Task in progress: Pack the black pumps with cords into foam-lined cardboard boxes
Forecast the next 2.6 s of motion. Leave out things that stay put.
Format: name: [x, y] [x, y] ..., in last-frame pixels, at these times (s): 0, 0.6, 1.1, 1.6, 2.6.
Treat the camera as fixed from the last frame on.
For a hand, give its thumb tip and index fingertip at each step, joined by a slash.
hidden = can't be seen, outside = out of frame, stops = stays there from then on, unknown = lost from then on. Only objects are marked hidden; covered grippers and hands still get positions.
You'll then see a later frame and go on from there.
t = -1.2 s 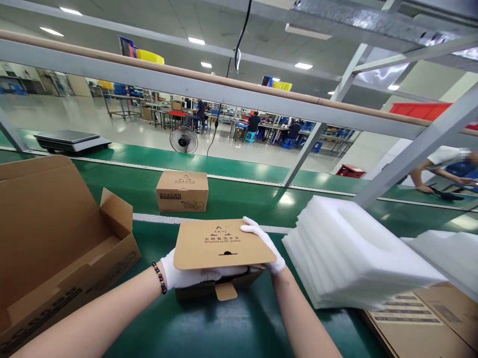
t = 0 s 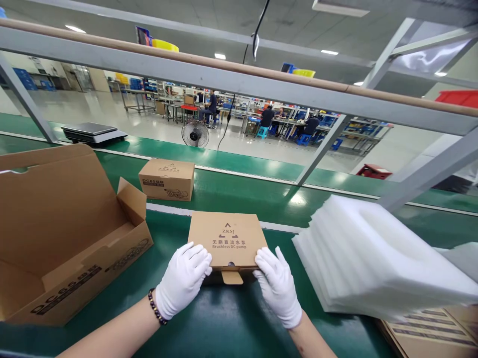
printed cardboard box with pump and foam: [227, 249] [226, 250] [226, 249] [231, 224] [213, 182]
left hand: [207, 264]/[210, 263] [227, 248]/[223, 216] [228, 247]/[224, 216] [199, 240]/[200, 224] [180, 255]/[186, 240]
right hand: [258, 272]/[252, 263] [234, 265]/[231, 251] [238, 260]/[237, 243] [218, 246]/[217, 229] [233, 244]/[234, 239]

